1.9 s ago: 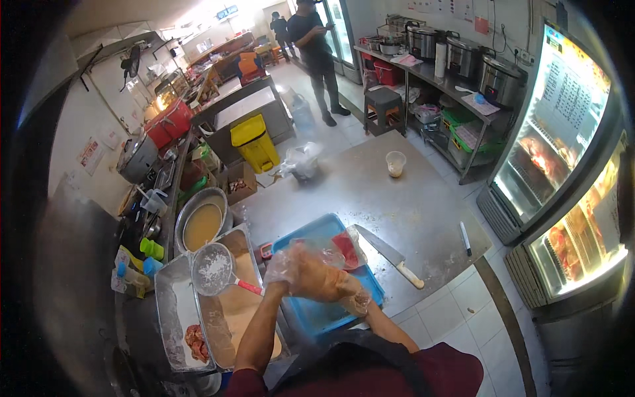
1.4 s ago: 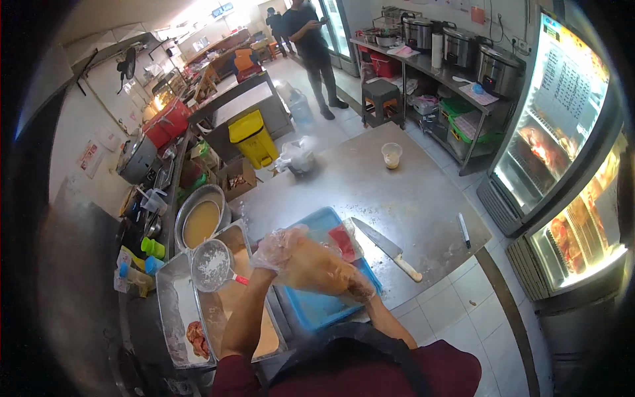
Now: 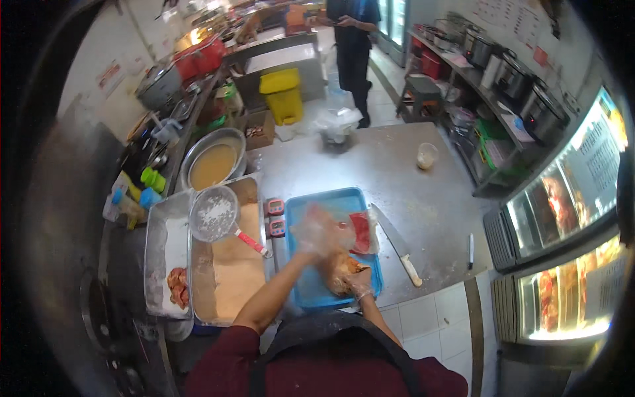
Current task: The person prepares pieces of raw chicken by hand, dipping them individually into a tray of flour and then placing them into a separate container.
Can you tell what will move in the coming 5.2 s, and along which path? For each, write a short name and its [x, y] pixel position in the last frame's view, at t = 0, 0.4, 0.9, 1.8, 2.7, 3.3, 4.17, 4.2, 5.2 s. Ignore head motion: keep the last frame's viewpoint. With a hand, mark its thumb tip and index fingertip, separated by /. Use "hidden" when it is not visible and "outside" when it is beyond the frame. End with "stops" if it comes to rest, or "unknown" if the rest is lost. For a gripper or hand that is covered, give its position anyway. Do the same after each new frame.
handful of raw chicken pieces: hidden hidden hidden [358, 268] [375, 275] [266, 244] [205, 270] [204, 271] [197, 276]
left hand: [342, 230]/[335, 216] [337, 261]/[338, 244] [333, 253]/[337, 240] [328, 248]/[330, 242] [253, 287]/[257, 249] [165, 280]/[180, 254] [192, 278]/[184, 273] [191, 279]/[184, 274] [178, 286]/[173, 281]
right hand: [340, 271]/[357, 265] [348, 269]/[357, 256] [335, 272]/[349, 270] [349, 276]/[358, 275] [345, 279]/[346, 277] [215, 250]/[220, 244] [162, 276]/[168, 273] [162, 274]/[169, 271] [171, 269]/[179, 265]

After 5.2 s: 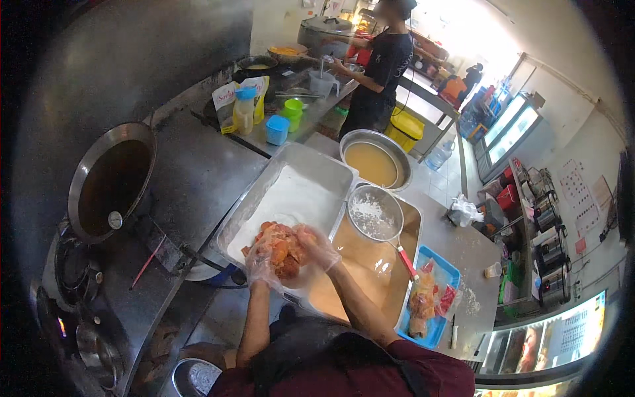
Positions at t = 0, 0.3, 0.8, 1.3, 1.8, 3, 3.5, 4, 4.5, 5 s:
left hand: [274, 249]/[266, 239] [268, 248]/[261, 239] [267, 247]/[262, 240] [266, 249]/[263, 238] [265, 248]/[262, 240] [258, 241]/[254, 232] [277, 239]/[260, 223] [285, 239]/[296, 226] [409, 288]/[410, 286] [424, 307]/[423, 304]
right hand: [300, 234]/[298, 232] [302, 233]/[299, 230] [304, 232]/[303, 231] [304, 236]/[302, 234] [307, 234]/[303, 235] [304, 234]/[304, 231] [277, 277]/[277, 269] [332, 290]/[331, 285] [422, 330]/[422, 326] [410, 325]/[409, 321]

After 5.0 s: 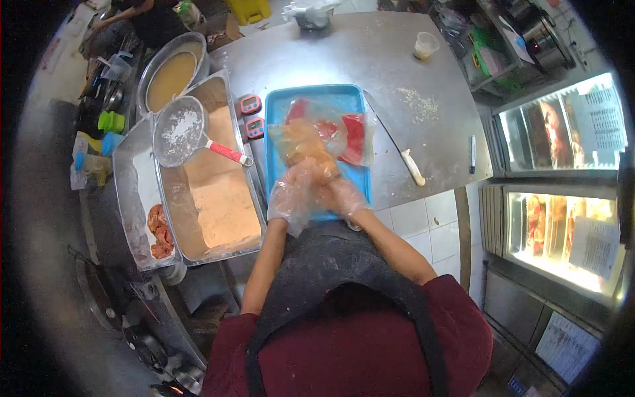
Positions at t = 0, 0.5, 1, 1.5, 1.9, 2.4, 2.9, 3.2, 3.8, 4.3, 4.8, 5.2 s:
clear plastic bag of marinated chicken: [309, 156] [308, 156] [309, 156] [310, 157] [298, 162] [296, 154] [303, 148] [305, 149] [305, 156] [313, 156] stops
raw chicken piece: hidden hidden hidden [324, 180] [253, 189] [156, 240] [162, 248] stops
left hand: [306, 173]/[310, 165] [309, 176]/[310, 169] [324, 180]/[318, 176] [323, 179]/[324, 165] [241, 176]/[261, 174] [156, 234]/[152, 235] [278, 168]/[285, 162] [313, 164]/[309, 157] [316, 170]/[315, 163] [325, 161]/[322, 153] [332, 159]/[330, 153] [336, 156]/[333, 150]
right hand: [325, 193]/[325, 186] [333, 187]/[342, 183] [328, 183]/[336, 182] [345, 169]/[349, 165] [350, 167]/[350, 161] [312, 179]/[322, 166] [314, 171]/[326, 157] [307, 169]/[312, 152] [312, 173]/[312, 157] [325, 171]/[331, 164] [335, 170]/[337, 164] [331, 172]/[338, 163]

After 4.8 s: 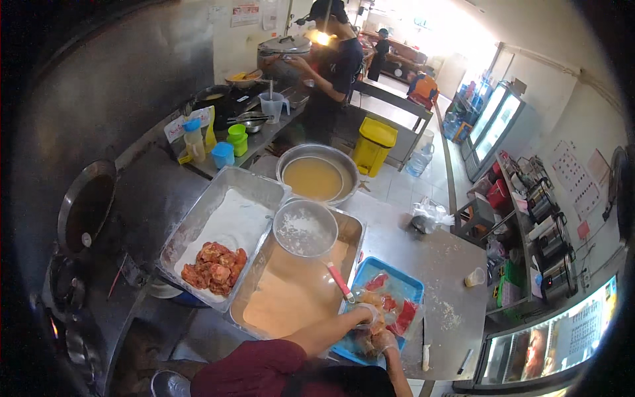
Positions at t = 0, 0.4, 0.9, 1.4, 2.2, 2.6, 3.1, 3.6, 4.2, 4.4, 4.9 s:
handful of raw chicken pieces: hidden hidden [388, 343] [400, 334] [250, 275] [213, 272] [219, 269] stops
left hand: [372, 326]/[371, 320] [376, 325]/[375, 320] [384, 321]/[382, 317] [392, 327]/[392, 326] [241, 266]/[238, 262] [192, 261]/[199, 259] [198, 264]/[188, 251] [319, 297]/[333, 302] [383, 314]/[376, 311] [377, 317]/[372, 310] [376, 317]/[371, 311]
right hand: [372, 334]/[374, 331] [370, 334]/[377, 331] [386, 346]/[383, 344] [392, 341]/[397, 330] [246, 278]/[246, 261] [219, 263]/[216, 258] [281, 257]/[279, 253] [380, 348]/[381, 349] [364, 326]/[368, 318] [360, 321]/[364, 308] [368, 318]/[372, 309]

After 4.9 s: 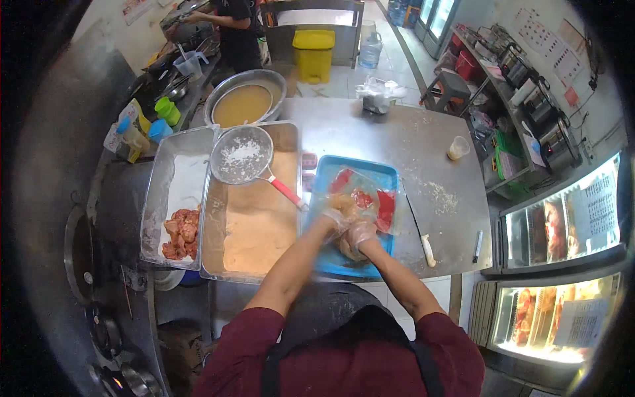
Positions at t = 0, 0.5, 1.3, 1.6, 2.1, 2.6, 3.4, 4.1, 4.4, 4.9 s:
handful of raw chicken pieces: hidden [351, 246] [372, 231] [356, 220] [251, 234] [181, 229] [181, 232] [181, 232] [181, 232] hidden
raw chicken wing piece: hidden hidden hidden hidden hidden hidden [361, 243] [378, 228] [247, 226] [150, 252]
left hand: [356, 219]/[350, 214] [353, 220]/[347, 215] [360, 221]/[368, 215] [326, 220]/[333, 214] [229, 237]/[247, 223] [187, 248]/[172, 234] [157, 225]/[159, 225] [148, 274]/[168, 236] [141, 282]/[157, 248] [132, 304]/[136, 272]
right hand: [342, 222]/[345, 212] [354, 245]/[355, 237] [379, 232]/[379, 219] [379, 219]/[373, 203] [257, 244]/[240, 234] [278, 211]/[275, 205] [356, 243]/[356, 238] [386, 226]/[387, 220] [259, 218]/[261, 202] [163, 277]/[158, 271]

